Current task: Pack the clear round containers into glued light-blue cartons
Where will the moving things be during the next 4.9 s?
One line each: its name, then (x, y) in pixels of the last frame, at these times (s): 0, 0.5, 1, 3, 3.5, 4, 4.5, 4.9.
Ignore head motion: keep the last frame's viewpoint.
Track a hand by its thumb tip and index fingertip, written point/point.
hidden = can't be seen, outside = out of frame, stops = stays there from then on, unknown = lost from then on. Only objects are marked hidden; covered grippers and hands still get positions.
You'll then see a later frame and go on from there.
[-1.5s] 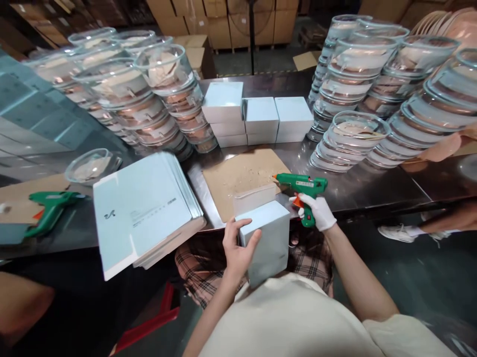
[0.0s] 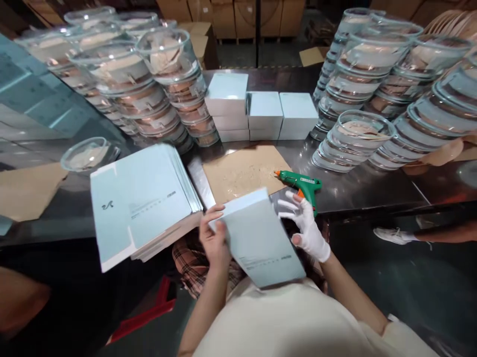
green hot glue gun: (301, 183) (301, 183) (301, 183) (301, 183) (305, 190) (310, 178) (294, 229) (307, 208)
light-blue carton: (259, 240) (283, 201) (253, 227) (258, 208) (262, 208) (260, 232) (272, 234) (265, 231)
left hand: (216, 223)/(217, 221) (265, 228)/(235, 206) (252, 238)/(235, 223) (248, 241)/(244, 219) (257, 234)/(247, 212) (254, 232)/(247, 224) (270, 225)/(263, 218) (261, 226)/(253, 219)
right hand: (299, 242)/(287, 210) (306, 228)/(302, 226) (356, 138)/(356, 111) (284, 207)/(276, 199) (307, 196)/(313, 198) (307, 196)/(313, 193) (285, 244)/(290, 240) (299, 223)/(303, 223)

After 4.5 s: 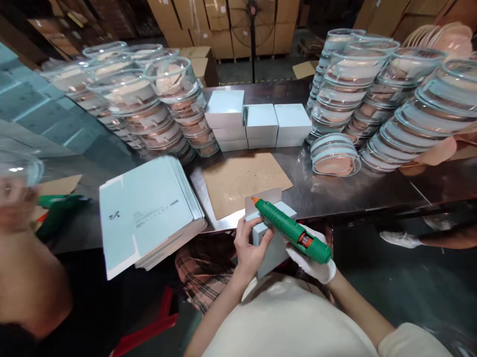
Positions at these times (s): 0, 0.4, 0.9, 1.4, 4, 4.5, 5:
green hot glue gun: (292, 231) (305, 210) (296, 189) stops
light-blue carton: (271, 238) (264, 234) (271, 242) (272, 248) (262, 105) stops
light-blue carton: (145, 211) (145, 211) (145, 211) (145, 211) hidden hidden (256, 202)
left hand: (269, 228)/(262, 222) (260, 229)/(252, 223) (261, 234)/(255, 228) (252, 227)/(241, 216) unknown
right hand: (284, 246)/(288, 243) (297, 226)/(302, 225) (297, 192)/(299, 193) (284, 238)/(273, 215) (348, 195)/(348, 187) (271, 150)/(272, 145) unknown

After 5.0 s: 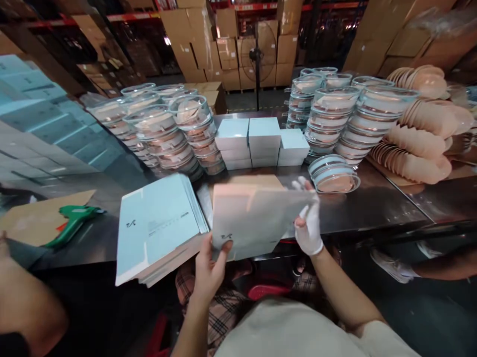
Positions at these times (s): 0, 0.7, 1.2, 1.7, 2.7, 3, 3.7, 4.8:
green hot glue gun: (296, 207) (296, 207) (296, 207) (296, 207) (324, 205) (314, 203) (295, 200) (290, 201)
light-blue carton: (257, 218) (250, 270) (257, 265) (265, 249) (263, 253) (267, 254) (265, 259) (266, 268)
left hand: (223, 243)/(214, 235) (225, 274)/(234, 258) (244, 276)/(242, 254) (242, 270)/(243, 248) (254, 242)/(249, 235) (264, 242)/(258, 234) (255, 244)/(250, 237) (245, 244)/(246, 242)

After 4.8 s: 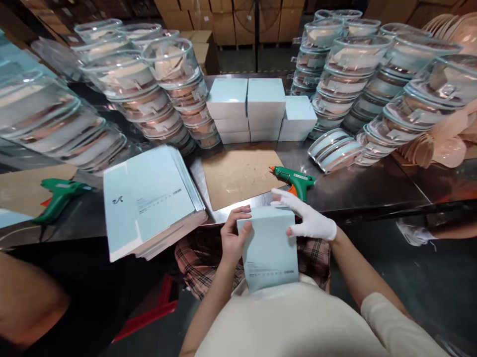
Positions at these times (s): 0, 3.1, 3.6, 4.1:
light-blue carton: (269, 248) (272, 202) (274, 206) (263, 208)
clear round container: (342, 156) (399, 165) (278, 201) hidden
left hand: (247, 223)/(247, 221) (256, 235)/(238, 200) (243, 234)/(238, 204) (243, 229)/(237, 210)
right hand: (289, 232)/(276, 213) (427, 163)/(435, 126) (315, 218)/(287, 183) (283, 201)/(280, 188)

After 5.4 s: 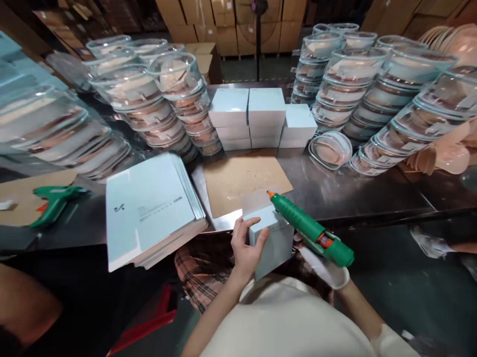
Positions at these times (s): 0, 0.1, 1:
left hand: (265, 228)/(260, 222) (267, 228)/(262, 222) (254, 233)/(250, 227)

